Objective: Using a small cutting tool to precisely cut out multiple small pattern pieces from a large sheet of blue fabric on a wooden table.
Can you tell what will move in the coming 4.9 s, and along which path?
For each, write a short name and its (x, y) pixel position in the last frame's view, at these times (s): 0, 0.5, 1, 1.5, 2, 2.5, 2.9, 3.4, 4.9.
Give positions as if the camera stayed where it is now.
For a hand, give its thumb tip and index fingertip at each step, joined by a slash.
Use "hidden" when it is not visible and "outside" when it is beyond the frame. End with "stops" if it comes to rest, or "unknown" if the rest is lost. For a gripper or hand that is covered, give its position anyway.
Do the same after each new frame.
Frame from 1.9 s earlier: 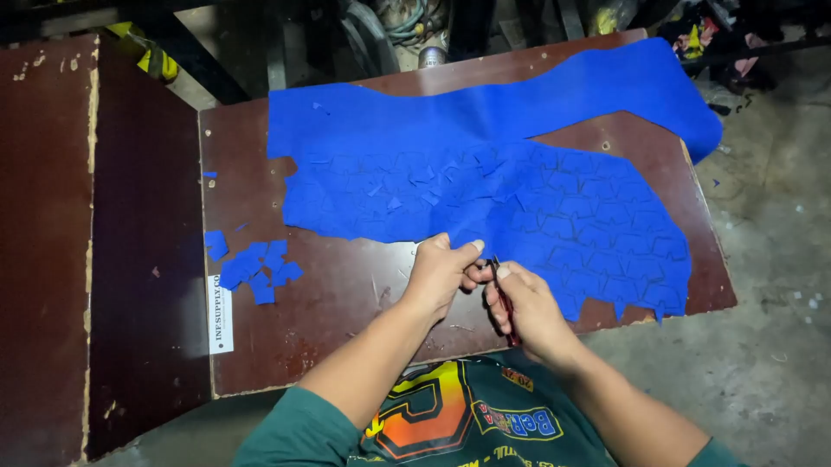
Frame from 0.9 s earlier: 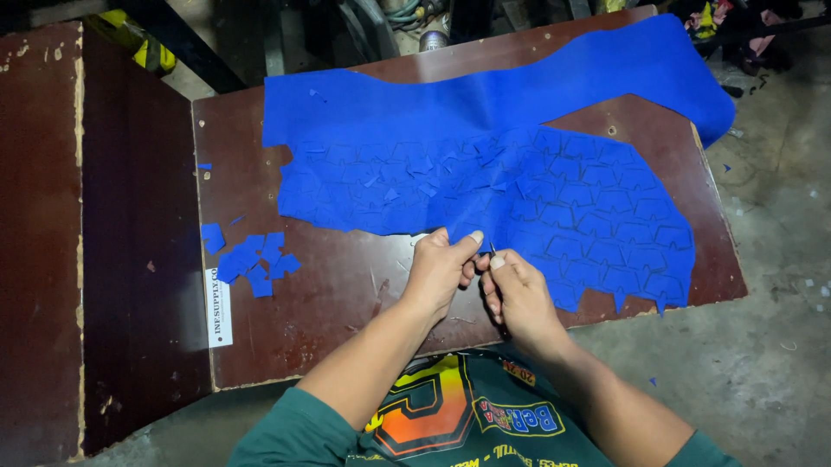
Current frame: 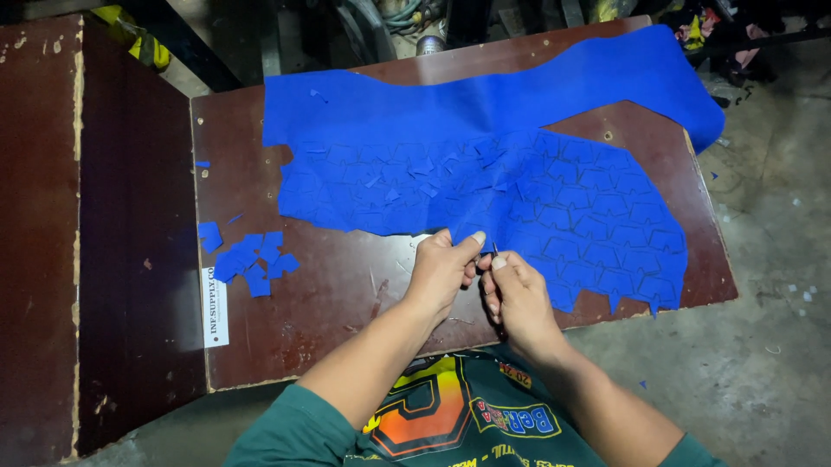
small thread snips: (496, 263) (495, 264) (494, 264) (495, 262) (494, 261) (495, 260) (491, 260) (491, 260) (493, 281)

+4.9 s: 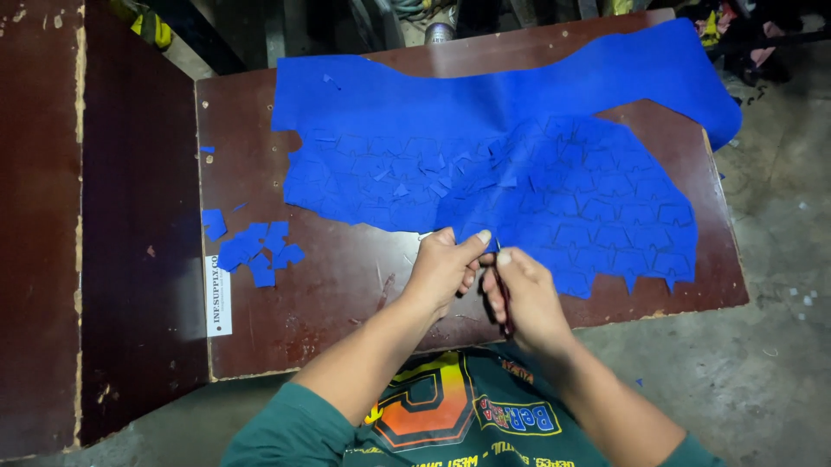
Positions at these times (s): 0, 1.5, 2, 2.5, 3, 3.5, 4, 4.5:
large blue fabric sheet: (512, 152) (485, 165) (477, 159) stops
small thread snips: (503, 279) (475, 260) (471, 256) (468, 255) (469, 254) (466, 252) (464, 250) (461, 247)
left hand: (486, 233)/(479, 255) (450, 247)/(447, 253) (446, 242)/(442, 250) (444, 250)/(444, 253) stops
right hand: (501, 254)/(484, 278) (474, 254)/(462, 268) (471, 254)/(459, 264) (468, 253)/(457, 266) (470, 255)/(459, 264) (465, 250)/(456, 264) (466, 249)/(454, 261) (459, 246)/(455, 263)

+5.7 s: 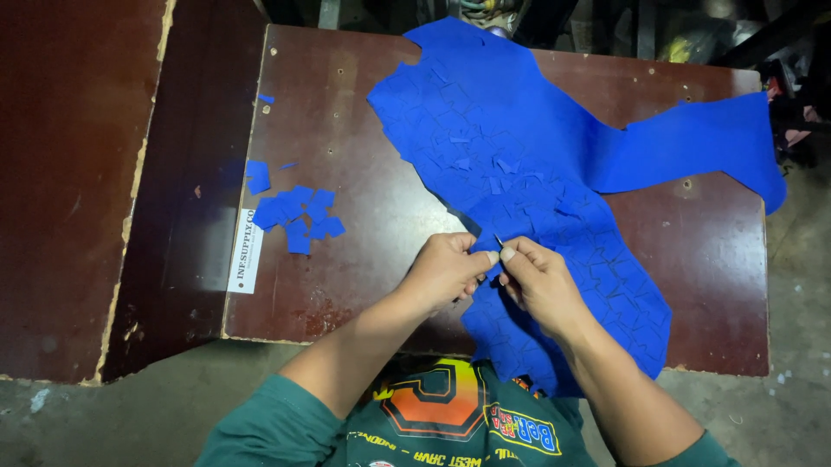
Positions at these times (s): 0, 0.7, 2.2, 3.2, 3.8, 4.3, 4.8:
large blue fabric sheet: (547, 174) (550, 176) (554, 190) (548, 190) (564, 188) (547, 195) (539, 203)
small thread snips: (504, 252) (509, 249) (508, 234) (502, 239) (524, 274) (533, 217) (507, 257)
small blue fabric piece: hidden hidden hidden (481, 243) hidden hidden (487, 227)
left hand: (490, 260)/(487, 270) (491, 260)/(487, 267) (483, 254)/(489, 255) (481, 256)/(481, 264) (472, 196)/(473, 188) (484, 229)/(481, 225) (478, 231)/(482, 232)
right hand: (504, 252)/(497, 264) (512, 249)/(499, 256) (504, 232)/(503, 255) (504, 240)/(497, 254) (531, 274)/(524, 284) (523, 230)/(537, 212) (508, 249)/(488, 246)

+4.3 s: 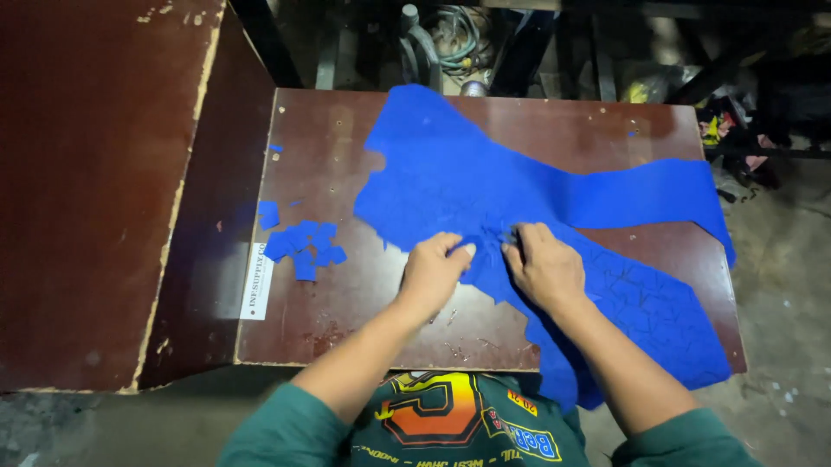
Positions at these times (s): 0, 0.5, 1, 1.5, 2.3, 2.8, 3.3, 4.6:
small thread snips: (514, 237) (493, 273) (489, 267) (489, 266) (488, 266) (488, 266) (491, 264) (497, 264)
left hand: (471, 250)/(469, 247) (465, 251)/(469, 252) (465, 250)/(470, 255) (467, 249)/(470, 255) (469, 249)/(471, 257) (469, 250)/(471, 259) (473, 256)/(474, 263) (472, 263)/(477, 263)
right hand: (506, 249)/(518, 233) (493, 265)/(476, 264) (490, 264)/(476, 270) (489, 263)/(476, 269) (489, 264)/(476, 268) (489, 264)/(477, 268) (493, 265)/(483, 276) (499, 259)/(486, 261)

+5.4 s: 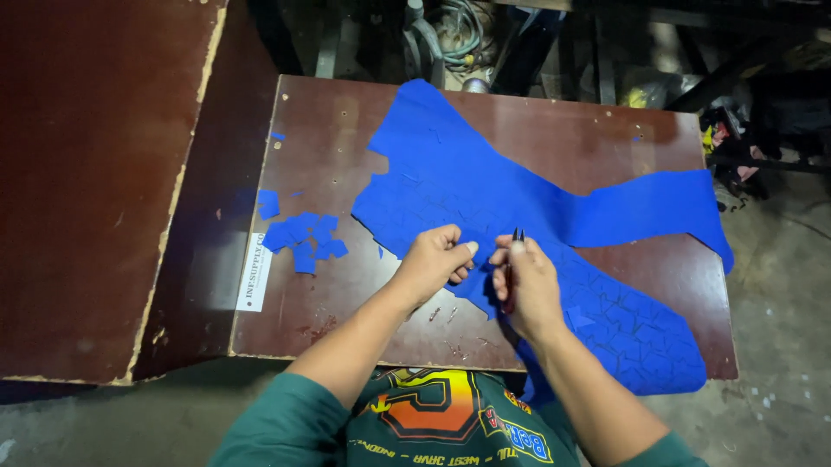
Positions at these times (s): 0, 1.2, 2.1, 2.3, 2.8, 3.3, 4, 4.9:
small thread snips: (513, 262) (494, 271) (511, 237) (512, 238) (519, 242) (504, 258) (489, 251) (488, 249)
small blue fabric piece: (478, 249) (471, 250) (487, 236) (483, 232) (484, 241) (478, 245) stops
left hand: (470, 252)/(466, 257) (466, 250)/(460, 249) (468, 220)/(462, 222) (472, 233)/(480, 222) (476, 255)/(476, 257) (471, 246)/(474, 249) stops
right hand: (513, 243)/(500, 241) (495, 259)/(479, 257) (490, 241)/(492, 230) (491, 238)/(492, 225) (497, 241)/(497, 234) (507, 237)/(483, 228) (487, 245)/(468, 255) (489, 247)/(472, 251)

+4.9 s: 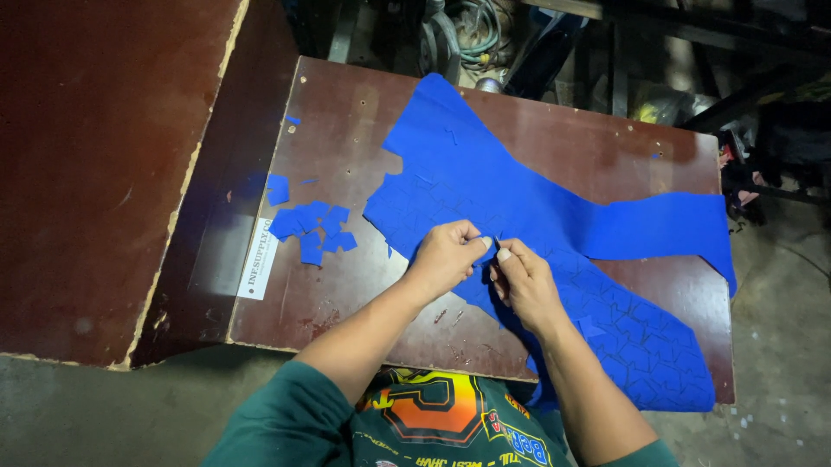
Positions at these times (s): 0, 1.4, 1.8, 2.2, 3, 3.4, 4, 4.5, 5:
small thread snips: (500, 254) (501, 255) (500, 253) (499, 253) (529, 255) (510, 265) (497, 251) stops
small blue fabric piece: (490, 246) (488, 244) (490, 245) (491, 246) (499, 251) (483, 235) stops
left hand: (484, 247)/(485, 253) (481, 243)/(485, 246) (483, 245)/(486, 249) (485, 247)/(487, 251) (502, 267)/(488, 245) (478, 236)/(480, 240) (482, 231)/(481, 239) (483, 234)/(484, 242) (485, 237)/(484, 245)
right hand: (502, 251)/(483, 255) (503, 254)/(486, 263) (499, 247)/(484, 263) (501, 247)/(485, 260) (511, 246)/(517, 241) (515, 255)/(496, 238) (499, 251)/(483, 260) stops

